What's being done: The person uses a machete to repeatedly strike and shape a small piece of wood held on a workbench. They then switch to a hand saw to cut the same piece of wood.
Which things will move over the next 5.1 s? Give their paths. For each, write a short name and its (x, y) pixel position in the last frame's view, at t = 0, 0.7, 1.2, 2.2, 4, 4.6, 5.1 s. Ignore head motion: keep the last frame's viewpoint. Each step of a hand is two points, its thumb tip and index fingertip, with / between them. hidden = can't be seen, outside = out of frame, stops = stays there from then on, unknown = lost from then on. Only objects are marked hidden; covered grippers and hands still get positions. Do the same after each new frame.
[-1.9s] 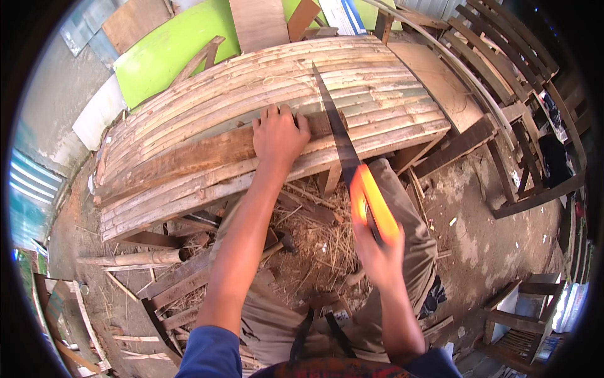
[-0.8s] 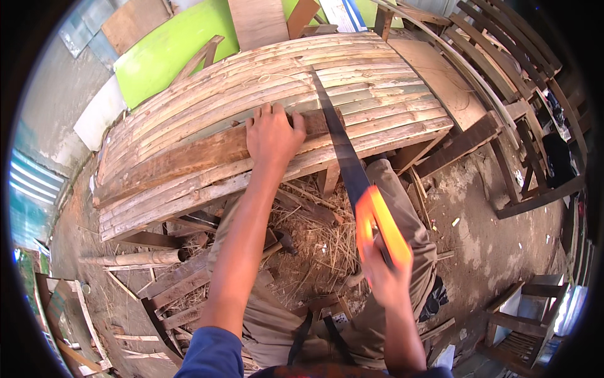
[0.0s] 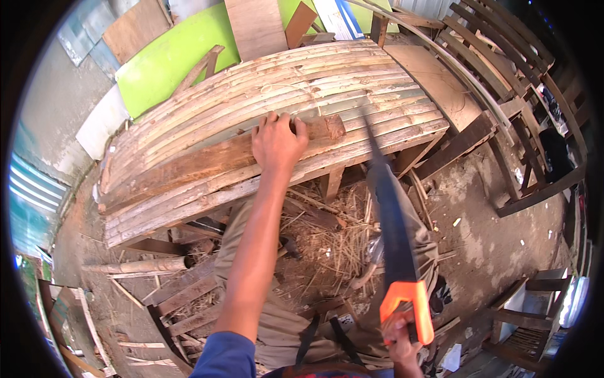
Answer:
hand saw with orange handle: (396, 241) (356, 226) (336, 150) (359, 179) (346, 148) (350, 159) (348, 148)
left hand: (299, 120)/(288, 122) (304, 124)/(286, 123) (311, 117)/(302, 123) (314, 123)/(307, 131) (303, 116)/(296, 123) stops
right hand: (396, 320)/(393, 324) (356, 284)/(360, 282) (329, 195)/(336, 196) (377, 232)/(374, 221) (357, 188)/(356, 200) (363, 199)/(361, 199) (357, 189)/(353, 196)

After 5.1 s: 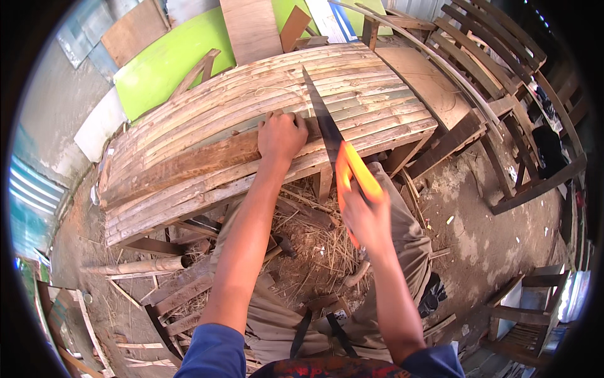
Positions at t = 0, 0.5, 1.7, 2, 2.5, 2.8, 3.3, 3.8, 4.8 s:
hand saw with orange handle: (337, 148) (338, 139) (355, 198) (343, 130) (340, 135) (363, 202) (358, 195) (353, 189) (333, 147)
right hand: (346, 187)/(343, 194) (347, 170)/(351, 183) (367, 255)/(366, 267) (352, 149)/(357, 164) (364, 163)/(359, 166) (397, 262)/(385, 243) (392, 255)/(378, 238) (384, 253)/(375, 237) (353, 187)/(353, 184)

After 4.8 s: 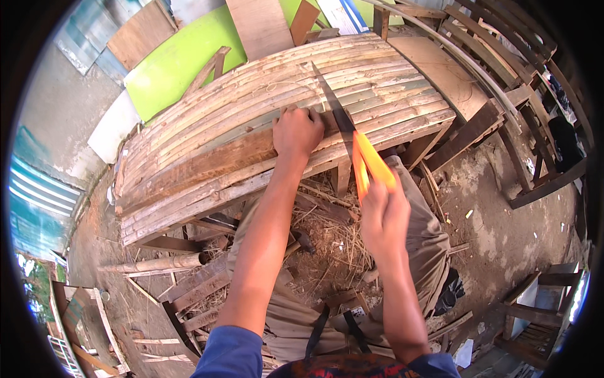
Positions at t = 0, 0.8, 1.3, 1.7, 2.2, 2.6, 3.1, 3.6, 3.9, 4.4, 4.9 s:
hand saw with orange handle: (351, 140) (356, 150) (375, 197) (369, 195) (360, 169) (350, 105) (348, 99) (468, 231) (423, 223) (378, 225) (362, 223)
long brown wooden plank: (225, 158) (230, 154) (229, 155) (232, 156) (234, 155) (233, 156) (227, 157) (221, 161) (225, 165) stops
left hand: (313, 109)/(307, 119) (312, 111)/(307, 122) (310, 113)/(303, 124) (309, 112)/(302, 125) (308, 111)/(300, 120) (315, 109)/(311, 119) (315, 109)/(309, 117) (309, 110)/(304, 118) (316, 119)/(309, 124) (323, 136)/(314, 122) (317, 111)/(308, 127)
right hand: (372, 181)/(373, 179) (379, 198)/(377, 190) (388, 262)/(392, 249) (364, 261)/(383, 239) (359, 224)/(374, 212) (354, 129)/(365, 141) (359, 113)/(363, 125) (464, 326)/(448, 312) (409, 292)/(405, 289) (363, 286)/(371, 282) (360, 273)/(365, 279)

